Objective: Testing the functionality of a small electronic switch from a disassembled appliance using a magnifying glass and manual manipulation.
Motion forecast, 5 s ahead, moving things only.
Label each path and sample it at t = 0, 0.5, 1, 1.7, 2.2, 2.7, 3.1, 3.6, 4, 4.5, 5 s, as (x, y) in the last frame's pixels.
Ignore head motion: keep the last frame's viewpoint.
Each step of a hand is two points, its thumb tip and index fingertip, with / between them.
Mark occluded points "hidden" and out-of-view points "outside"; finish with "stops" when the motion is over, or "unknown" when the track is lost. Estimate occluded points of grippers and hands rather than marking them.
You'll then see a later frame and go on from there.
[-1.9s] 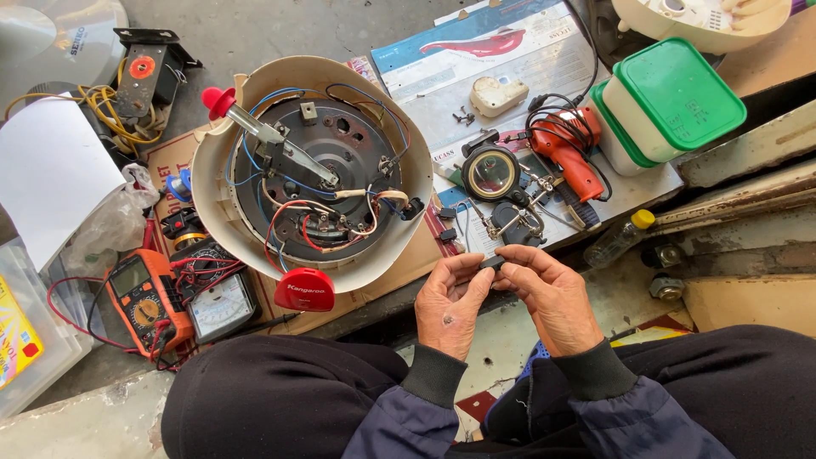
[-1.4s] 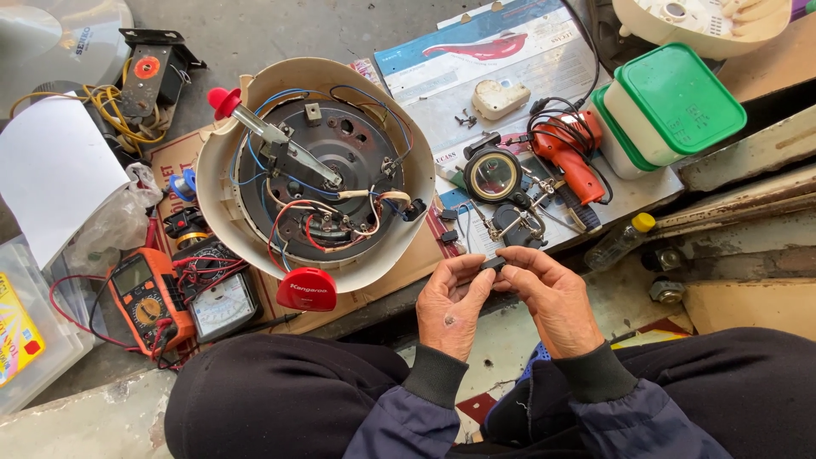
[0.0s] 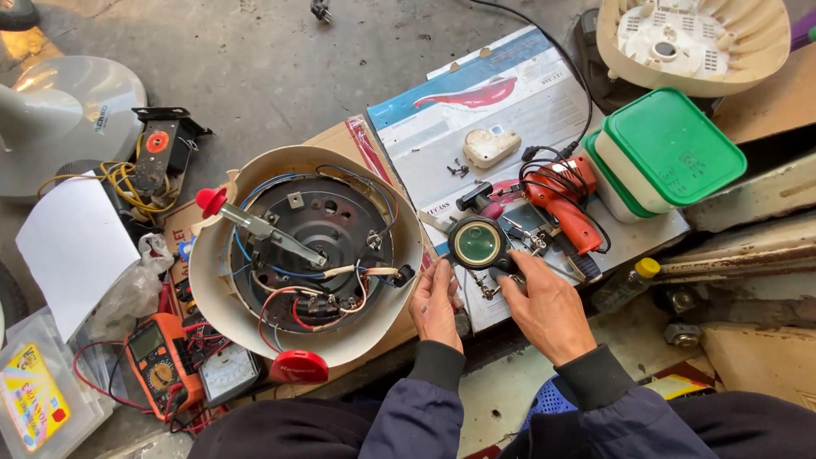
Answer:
left hand: (446, 263)/(446, 259) (461, 247)/(463, 252) (465, 245)/(465, 247) (457, 247)/(465, 246) (459, 245)/(465, 247) (456, 243)/(459, 246) (457, 240)/(458, 237) (480, 246)/(462, 234) (483, 247)/(471, 237) (480, 240)/(477, 237) (476, 242)/(476, 241)

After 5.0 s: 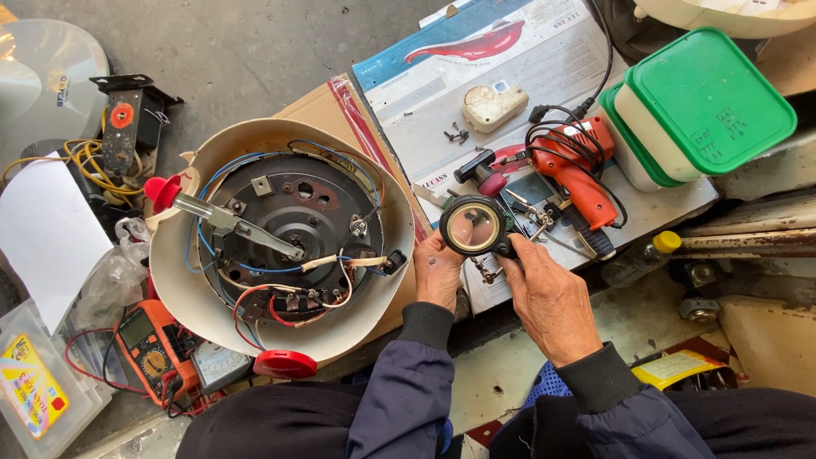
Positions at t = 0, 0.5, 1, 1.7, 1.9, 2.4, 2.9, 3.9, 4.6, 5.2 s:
left hand: (474, 220)/(474, 217) (472, 221)/(472, 216) (471, 221)/(470, 215) (467, 220)/(458, 206) (471, 221)/(463, 207) (476, 217)/(466, 215) (465, 216)/(468, 209) (464, 217)/(462, 221) (464, 224)/(457, 219) (461, 222)/(455, 218)

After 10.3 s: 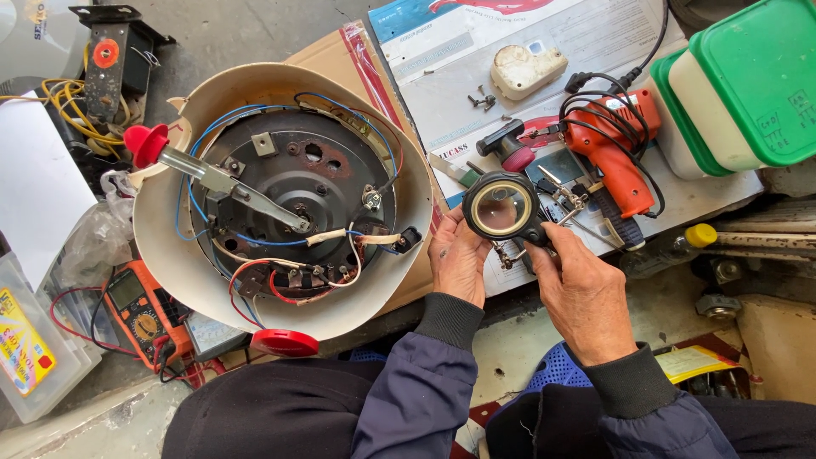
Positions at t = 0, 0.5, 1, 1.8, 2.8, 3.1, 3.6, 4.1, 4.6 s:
small black micro switch: hidden hidden hidden (463, 359) (452, 377) (457, 368) (460, 366) (465, 362) (466, 364)
left hand: (487, 208)/(478, 203) (484, 207)/(476, 202) (480, 204)/(473, 201) (447, 366)/(448, 340) (456, 396)/(448, 371) (458, 393)/(451, 361) (453, 384)/(455, 358) (454, 374)/(452, 354) (453, 371)/(456, 354)
right hand: (532, 245)/(539, 231) (531, 242)/(536, 228) (532, 242)/(537, 228) (482, 366)/(475, 330) (474, 382)/(449, 385) (475, 376)/(456, 370) (475, 373)/(470, 356) (477, 379)/(484, 347) (479, 377)/(478, 359)

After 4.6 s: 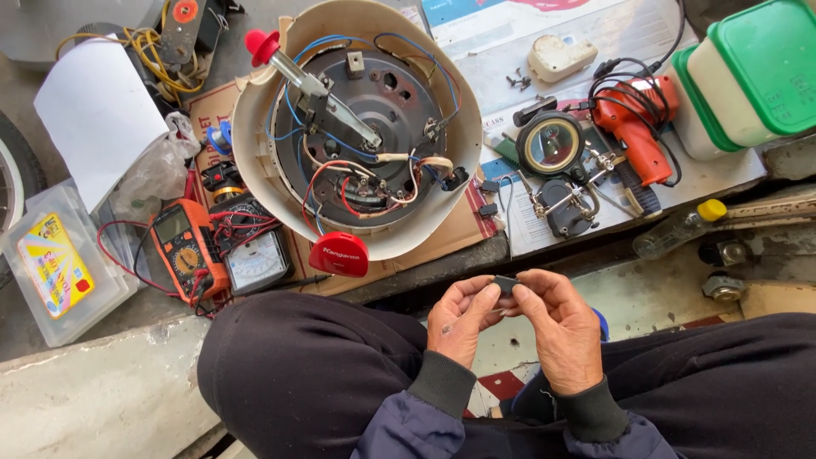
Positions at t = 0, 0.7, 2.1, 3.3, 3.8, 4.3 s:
small black micro switch: (506, 284) (510, 285) (569, 305) hidden hidden hidden
small black micro switch: (488, 210) (488, 210) (508, 212) (525, 277) (523, 273) (523, 271)
left hand: (494, 289)/(493, 281) (497, 286)/(498, 282) (515, 218)/(506, 214) (517, 273)/(520, 260) (528, 279)/(520, 258) (524, 278)/(517, 257)
right hand: (520, 290)/(518, 279) (514, 298)/(517, 278) (569, 264)/(566, 293) (544, 276)/(533, 264) stops

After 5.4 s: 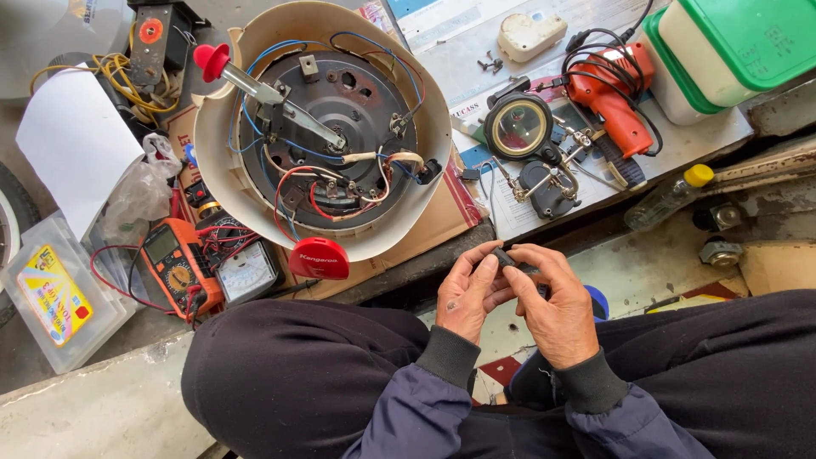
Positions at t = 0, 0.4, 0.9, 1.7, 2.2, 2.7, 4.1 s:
small black micro switch: (502, 259) (502, 260) (503, 259) (523, 265) (518, 269) (519, 270) (515, 263)
left hand: (491, 260)/(497, 244) (489, 259)/(495, 245) (492, 259)/(499, 245) (520, 273)/(517, 243) (523, 277)/(511, 255) (522, 280)/(512, 256) (508, 274)/(501, 249)
right hand: (512, 268)/(512, 254) (511, 270)/(510, 255) (512, 271)/(511, 255) (533, 257)/(524, 254) (533, 260)/(524, 261) (534, 258)/(525, 267) (533, 263)/(522, 256)

